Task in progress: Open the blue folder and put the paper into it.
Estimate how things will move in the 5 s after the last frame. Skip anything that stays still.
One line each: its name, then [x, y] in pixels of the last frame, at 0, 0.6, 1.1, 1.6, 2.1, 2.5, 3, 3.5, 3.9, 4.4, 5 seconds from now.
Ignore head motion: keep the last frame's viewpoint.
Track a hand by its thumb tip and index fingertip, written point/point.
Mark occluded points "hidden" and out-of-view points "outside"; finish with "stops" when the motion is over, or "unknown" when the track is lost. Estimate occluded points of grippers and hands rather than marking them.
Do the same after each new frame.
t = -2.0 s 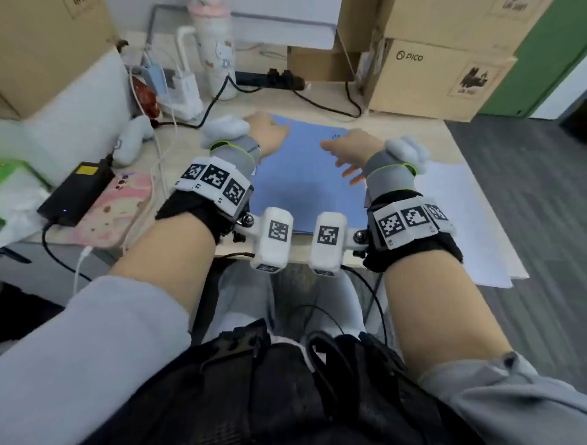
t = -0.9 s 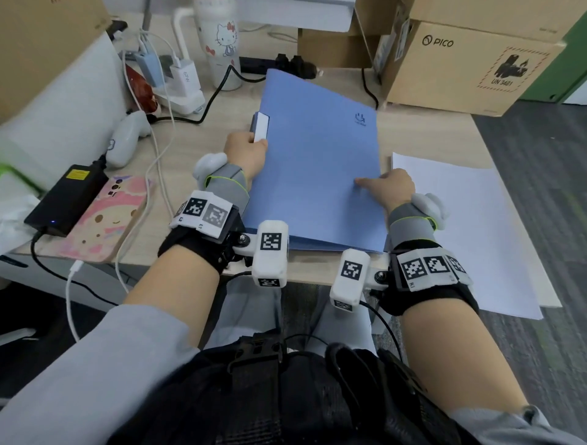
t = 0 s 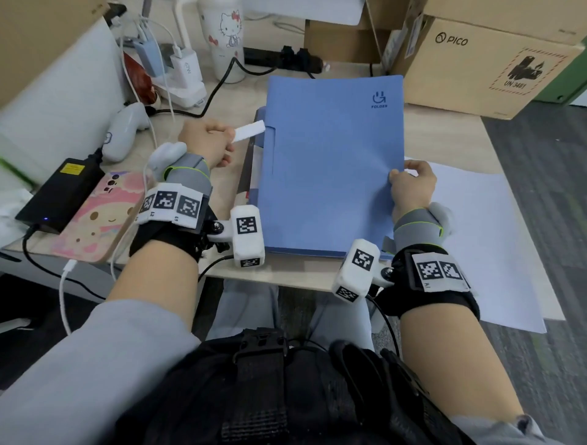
blue folder with white clip: [332, 165] [362, 172] [382, 182] [368, 187] [363, 190] [360, 189] [365, 185] [307, 190] [276, 171] [280, 184] [286, 181]
left hand: [229, 131]/[235, 132] [235, 112]/[212, 95] [320, 160]/[317, 155] [305, 167]/[314, 170] [303, 169]/[309, 172] [296, 171]/[306, 176] [319, 168]/[312, 157] [276, 107]/[292, 108] [142, 99]/[173, 92] [136, 178]/[125, 142] [219, 184]/[216, 164]
right hand: [394, 176]/[399, 165] [424, 189]/[431, 177] [446, 199]/[450, 186] [430, 201]/[427, 206] [417, 197]/[423, 193] [435, 207]/[437, 197] [426, 195]/[429, 185] [304, 135]/[310, 111] [225, 157]/[262, 134] [228, 192]/[258, 159] [249, 180]/[264, 163]

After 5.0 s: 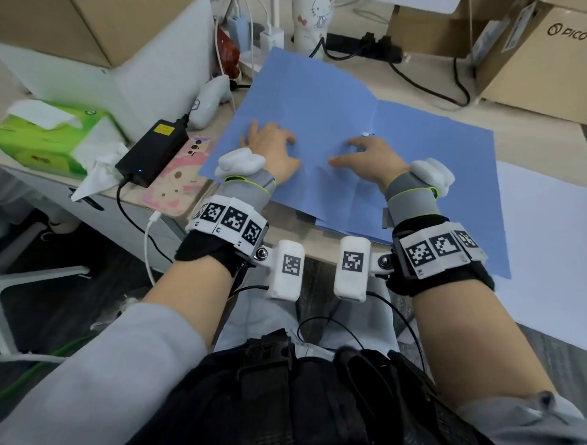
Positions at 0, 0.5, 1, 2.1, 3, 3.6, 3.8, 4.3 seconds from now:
blue folder with white clip: [362, 165] [362, 164] [357, 166] [345, 149] stops
bunch of white paper sheets: [546, 248] [546, 248] [546, 248] [546, 248] [533, 241] [547, 216] [548, 217] [543, 227]
left hand: [295, 160]/[293, 140] [363, 198]/[349, 141] [365, 198]/[344, 139] [481, 212]/[474, 184] [550, 254]/[527, 260] [572, 249]/[581, 254] [571, 249]/[581, 253] [562, 248]/[570, 256]
right hand: [327, 159]/[341, 144] [375, 150]/[381, 146] [347, 168]/[354, 146] [530, 214]/[523, 202] outside [574, 254]/outside [579, 254]/outside outside

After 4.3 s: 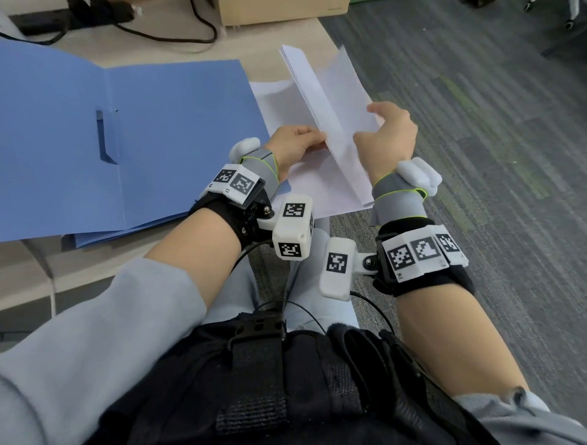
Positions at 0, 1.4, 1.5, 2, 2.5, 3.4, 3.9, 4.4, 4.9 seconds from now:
blue folder with white clip: [116, 144] [116, 144] [116, 144] [116, 144] [127, 151] [138, 154] [141, 152] [140, 148] [111, 143]
bunch of white paper sheets: [321, 124] [193, 24] [198, 25] [172, 59] [193, 112] [194, 124] [189, 129] stops
left hand: [323, 137]/[326, 142] [104, 82]/[101, 61] [107, 96]/[109, 92] [53, 85]/[73, 89] [85, 143]/[107, 130] [107, 152]/[137, 144] [119, 154]/[140, 146] outside outside
right hand: [361, 132]/[367, 106] [225, 62]/[236, 61] [212, 87]/[233, 81] [206, 106]/[216, 93] [206, 129]/[236, 120] [211, 133]/[234, 114] [162, 162]/[136, 141] [138, 155]/[146, 146] [125, 162]/[143, 157]

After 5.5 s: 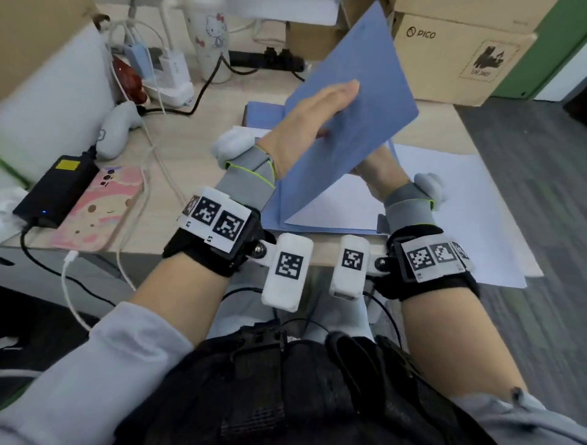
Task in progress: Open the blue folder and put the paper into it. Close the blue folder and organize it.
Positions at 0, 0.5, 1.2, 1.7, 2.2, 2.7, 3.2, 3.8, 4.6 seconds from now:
blue folder with white clip: [335, 151] [364, 167] [348, 169] [345, 168] [343, 146] [347, 145] [349, 143] [335, 153] [335, 158]
left hand: [354, 84]/[363, 84] [349, 170]/[360, 160] [296, 166]/[286, 137] [293, 169]/[284, 137] [246, 116]/[258, 123] [259, 116]/[266, 121] [271, 130]/[267, 132] [272, 130]/[269, 136] [271, 142]/[275, 140]
right hand: [332, 140]/[326, 129] [432, 132]/[416, 150] [383, 189]/[397, 185] [376, 172]/[384, 168] [381, 156]/[385, 143] [384, 159]/[390, 147] [383, 162]/[390, 150] [371, 166]/[376, 158] [374, 175]/[379, 167]

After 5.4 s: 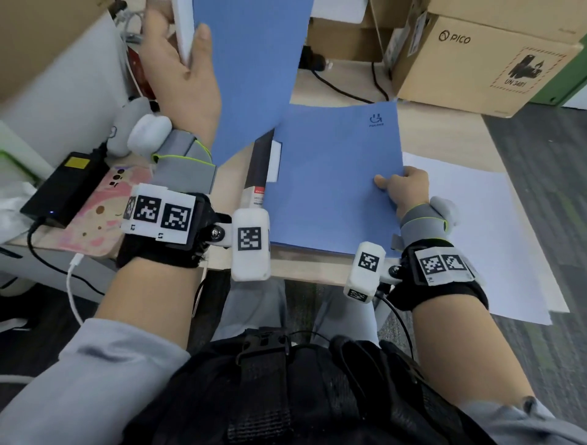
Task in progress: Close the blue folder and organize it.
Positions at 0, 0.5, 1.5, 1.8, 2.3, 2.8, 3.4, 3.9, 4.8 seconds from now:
blue folder with white clip: [335, 179] [348, 149] stops
blue folder with white clip: [252, 64] [325, 94] [342, 171] [344, 175] [364, 174] [390, 185] [394, 195] [415, 190] [319, 183]
left hand: [202, 29]/[194, 23] [252, 60]/[253, 66] [265, 158]/[273, 160] [255, 138]/[256, 141] [263, 128]/[239, 116] [336, 172]/[335, 166] [332, 182]/[340, 183] [339, 182]/[339, 182] [204, 85]/[202, 114]
right hand: [374, 179]/[380, 173] [420, 118]/[403, 134] [403, 183]/[400, 194] [404, 182]/[404, 188] [423, 186]/[423, 189] [449, 196]/[451, 204] [453, 207]/[451, 204] [475, 199]/[485, 203] [265, 156]/[279, 137]

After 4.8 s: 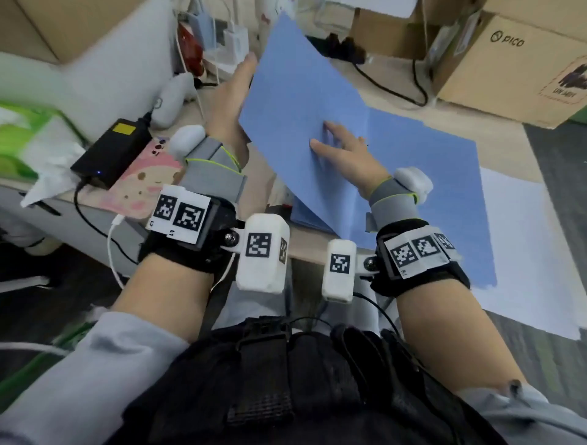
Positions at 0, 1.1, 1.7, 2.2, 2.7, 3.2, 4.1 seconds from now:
bunch of white paper sheets: [523, 248] [523, 248] [523, 248] [523, 248] [523, 248] [523, 248] [527, 228]
left hand: [260, 60]/[257, 88] [314, 168]/[311, 149] [355, 200]/[350, 149] [352, 205]/[348, 152] [381, 187]/[369, 143] [471, 228]/[470, 196] [539, 249]/[522, 250]
right hand: [306, 139]/[319, 123] [330, 151]/[331, 142] [381, 164]/[383, 155] [349, 177]/[355, 159] [376, 171]/[379, 157] [509, 227]/[517, 216] [544, 242]/[542, 238]

